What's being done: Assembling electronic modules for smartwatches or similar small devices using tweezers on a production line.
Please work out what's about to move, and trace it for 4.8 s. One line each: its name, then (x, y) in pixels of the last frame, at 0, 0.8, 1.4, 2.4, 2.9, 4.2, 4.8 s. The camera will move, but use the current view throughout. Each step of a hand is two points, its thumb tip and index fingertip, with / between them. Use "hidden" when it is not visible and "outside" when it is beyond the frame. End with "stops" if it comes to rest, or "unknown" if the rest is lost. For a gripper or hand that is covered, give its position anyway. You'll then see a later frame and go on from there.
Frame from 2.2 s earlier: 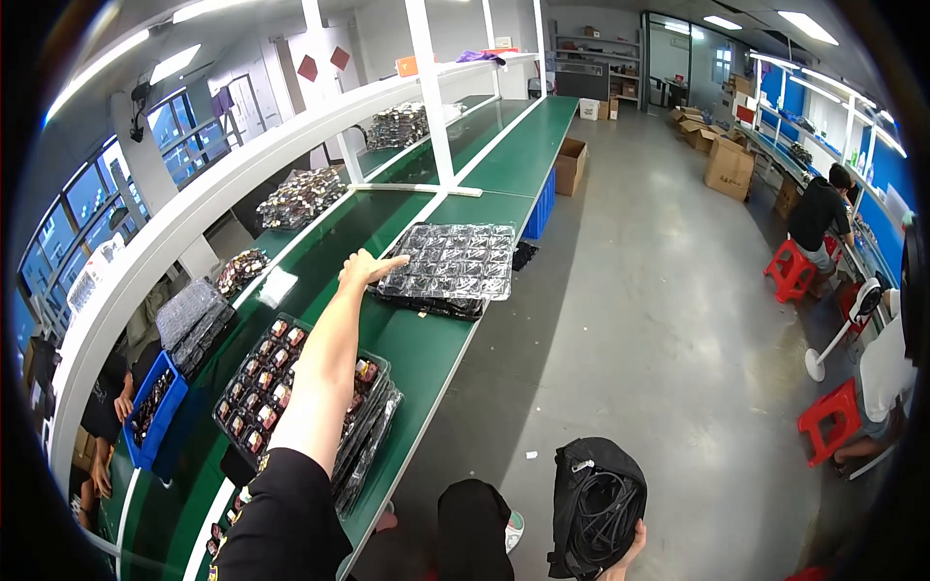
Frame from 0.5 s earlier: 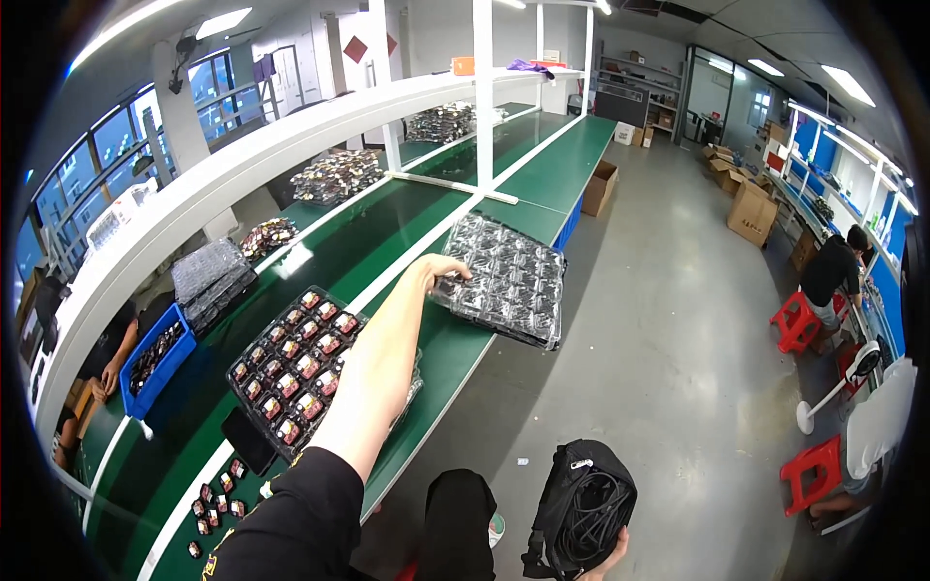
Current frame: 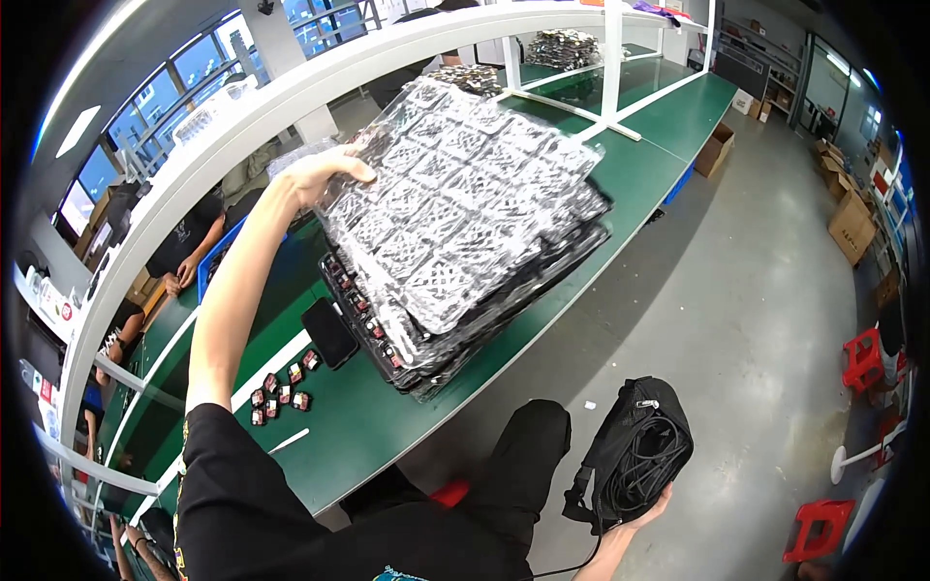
black pouch with cables: (639, 453) (630, 441) (625, 446) (615, 446) (628, 443) (632, 458) (632, 462)
clear plastic tray: (453, 200) (438, 266) (442, 264) (510, 194) (547, 160) (603, 125) hidden
black plastic tray: (509, 259) (481, 304) (486, 302) (487, 233) (525, 191) (586, 142) hidden
stack of filled black trays: (407, 349) (407, 349) (432, 343) (489, 266) (528, 221) (579, 174) hidden
left hand: (373, 178)/(390, 162) (321, 330)/(325, 307) (343, 337)/(366, 315) (430, 254)/(421, 249) (489, 208)/(466, 214) (564, 159)/(528, 171) unknown

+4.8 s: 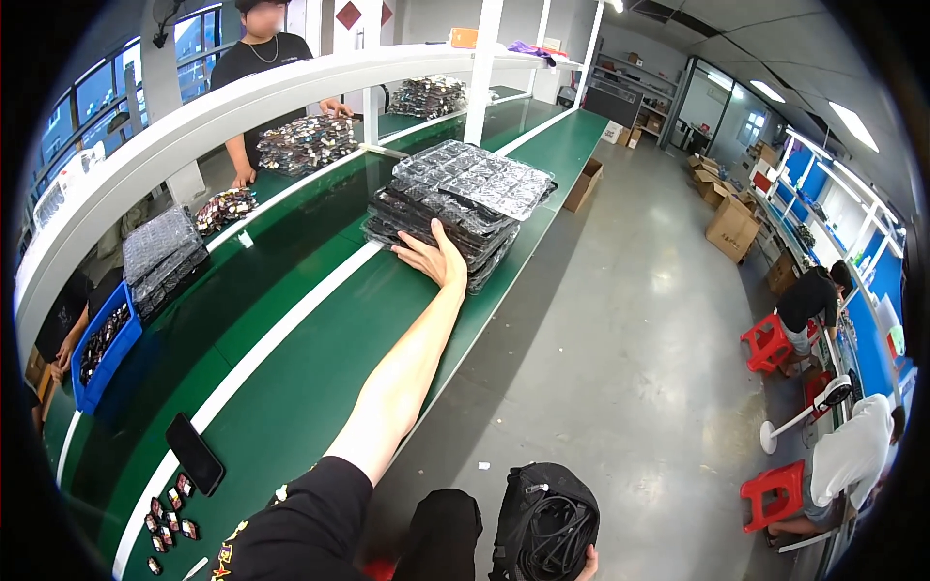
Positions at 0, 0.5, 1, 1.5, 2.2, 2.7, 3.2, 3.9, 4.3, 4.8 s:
black pouch with cables: (546, 526) (547, 531) (544, 528) (518, 437) (437, 342) (404, 342) (387, 347) stops
clear plastic tray: hidden hidden (495, 167) (495, 160) (484, 161) (480, 148) (480, 115) (258, 456) (297, 492) (300, 497)
black plastic tray: hidden hidden (498, 189) (498, 189) (498, 189) (498, 189) (498, 189) (472, 183) (476, 181) (506, 68)
black plastic tray: hidden hidden hidden hidden hidden (490, 156) (473, 131) (309, 401) (303, 419) (303, 418)
right hand: (599, 516)/(577, 500) (593, 533)/(574, 522) (583, 544)/(564, 534) (569, 450)/(545, 435) (473, 312)/(452, 321) (429, 310)/(420, 325) (513, 229)/(554, 233) (508, 232)/(530, 195) (523, 231)/(520, 208) (576, 106)/(584, 99)

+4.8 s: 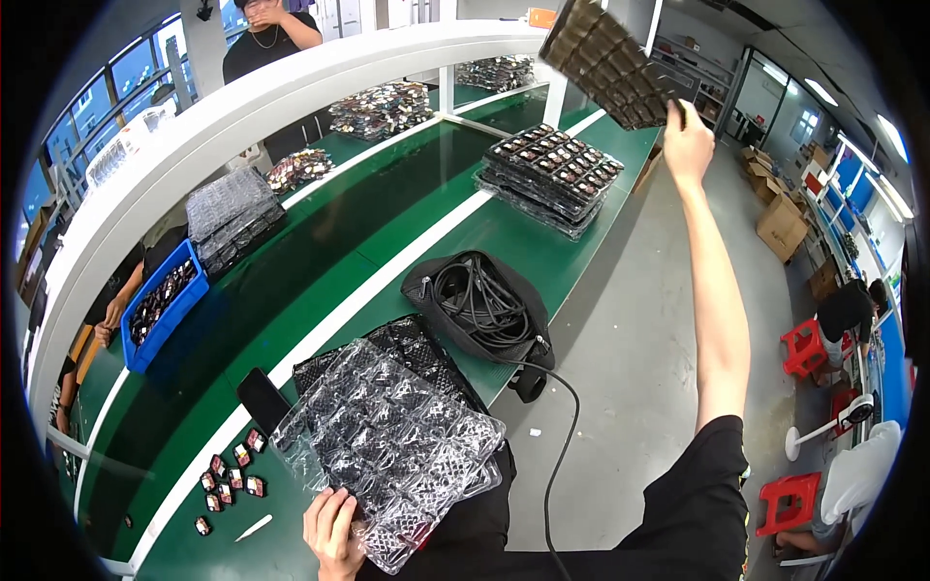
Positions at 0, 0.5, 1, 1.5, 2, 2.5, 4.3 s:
clear plastic tray: (389, 447) (373, 443) (321, 486) (397, 520) (441, 499) (393, 423) (379, 384)
black plastic tray: (610, 61) (547, 317) (383, 414) (382, 435) (379, 416) (537, 181) (534, 197)
black plastic tray: (400, 370) (380, 359) (369, 353) (358, 347) (380, 399) (545, 181) (525, 217)
left hand: (359, 518)/(351, 501) (382, 522)/(354, 483) (358, 515)/(311, 469) (326, 496)/(305, 466) (356, 498)/(302, 456) (398, 520)/(359, 473) (288, 349)/(292, 348)
right hand: (671, 105)/(677, 99) (680, 288)/(668, 266) (509, 404)/(510, 382) (462, 429)/(503, 410) (452, 424)/(454, 392) (635, 211)/(628, 189) (462, 514)/(467, 509)

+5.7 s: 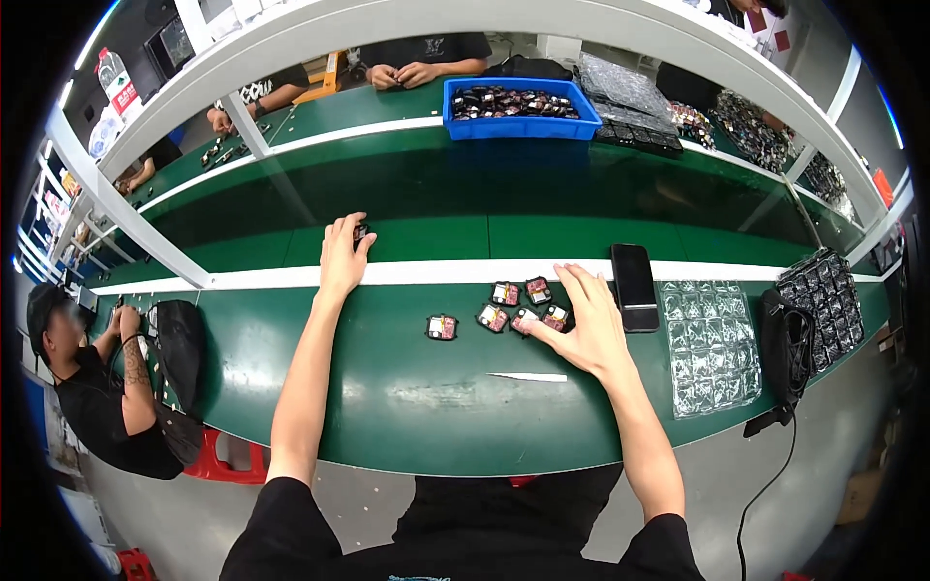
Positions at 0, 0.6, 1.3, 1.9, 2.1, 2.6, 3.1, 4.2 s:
smartwatch module: (442, 328) (442, 328) (453, 325) (523, 319) (516, 322) (500, 327) (487, 300) (492, 272)
smartwatch module: (493, 318) (493, 318) (493, 318) hidden hidden hidden (483, 305) (475, 271)
smartwatch module: (555, 317) (555, 317) hidden hidden hidden hidden (544, 313) (727, 340)
smartwatch module: hidden hidden hidden hidden hidden hidden (546, 318) (733, 347)
smartwatch module: (583, 342) (583, 342) (583, 342) hidden hidden hidden (543, 325) (729, 348)
smartwatch module: (359, 232) (366, 314) stops
left hand: (371, 235)/(362, 214) (437, 335)/(435, 292) (455, 341)/(455, 311) (517, 337)/(511, 309) (518, 327)/(511, 303) (501, 342)/(492, 322) (494, 315)/(489, 283) (487, 290)/(496, 265)
right hand: (526, 325)/(561, 268) (522, 331)/(548, 272) (558, 310)/(538, 274) (557, 301)/(561, 274) (548, 294)/(556, 271) (548, 330)/(547, 301) (542, 332)/(548, 297) (723, 345)/(737, 335)

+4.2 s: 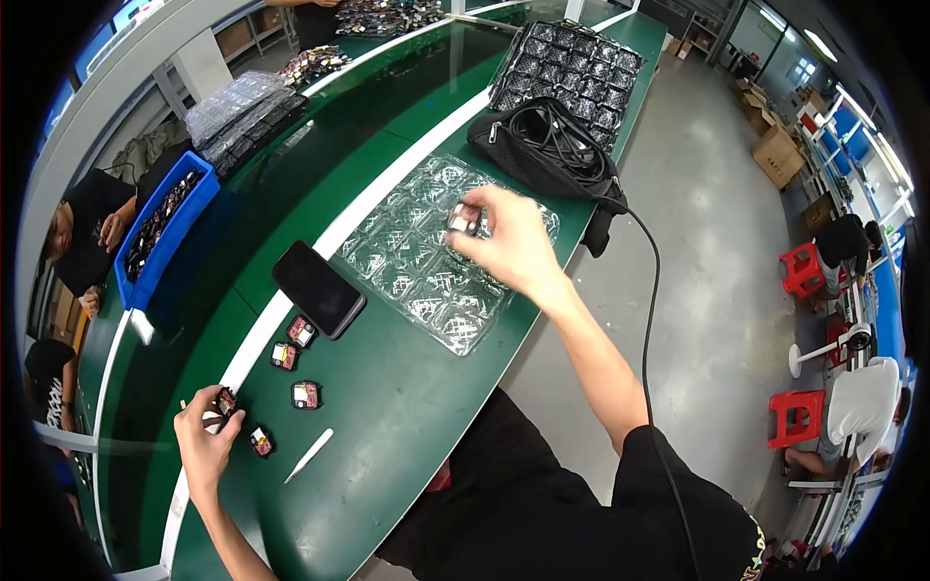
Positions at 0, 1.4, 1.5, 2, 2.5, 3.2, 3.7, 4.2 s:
smartwatch module: (221, 407) (426, 156) (434, 155) (409, 164) (409, 172) stops
smartwatch module: (214, 418) (423, 162) stops
smartwatch module: (260, 442) (260, 442) (260, 442) (260, 442) (260, 442) (265, 443) (302, 412) (299, 397)
smartwatch module: (285, 354) (285, 354) (285, 354) (285, 354) (285, 354) (285, 354) (313, 339) hidden
smartwatch module: (305, 394) (305, 394) (305, 394) (305, 394) (305, 394) (305, 394) (329, 384) (306, 402)
smartwatch module: (465, 221) (435, 231) stops
smartwatch module: (471, 225) hidden hidden (456, 173) stops
smartwatch module: (302, 331) (302, 331) (302, 331) (302, 331) (302, 331) (314, 336) (294, 356) hidden
smartwatch module: (468, 231) (482, 185) stops
left hand: (239, 417)/(224, 393) (419, 170)/(434, 150) (426, 172)/(441, 152) (396, 181)/(417, 159) (321, 267)/(323, 236) (286, 457)/(258, 422) (325, 419)/(294, 387) (317, 407)/(293, 391)
right hand: (458, 236)/(469, 207) (435, 285)/(435, 242) (436, 284)/(436, 241) (439, 284)/(440, 243) (453, 269)/(453, 234) (330, 332)/(307, 322) (300, 358)/(276, 343) (291, 367)/(285, 352)

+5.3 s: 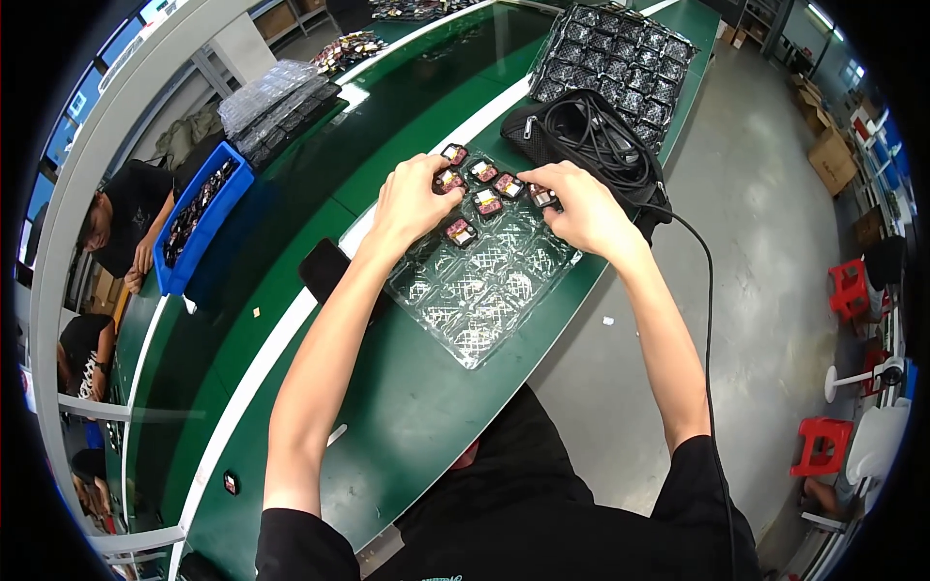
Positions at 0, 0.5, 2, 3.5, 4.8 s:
metal tweezers: (336, 434) hidden (311, 391) (304, 436) (299, 442)
smartwatch module: (461, 232) (520, 222) hidden hidden hidden
smartwatch module: (548, 200) (564, 230) hidden hidden hidden
smartwatch module: (231, 482) (231, 482) (296, 449) (292, 451) (287, 457)
left hand: (457, 194)/(448, 169) (532, 245)/(505, 214) (327, 450)/(290, 426) (318, 468)/(295, 437) (313, 470)/(294, 444)
right hand: (551, 210)/(525, 177) (563, 232)/(556, 217) (318, 383)/(333, 391) (316, 433)/(314, 432) (317, 437)/(306, 433)

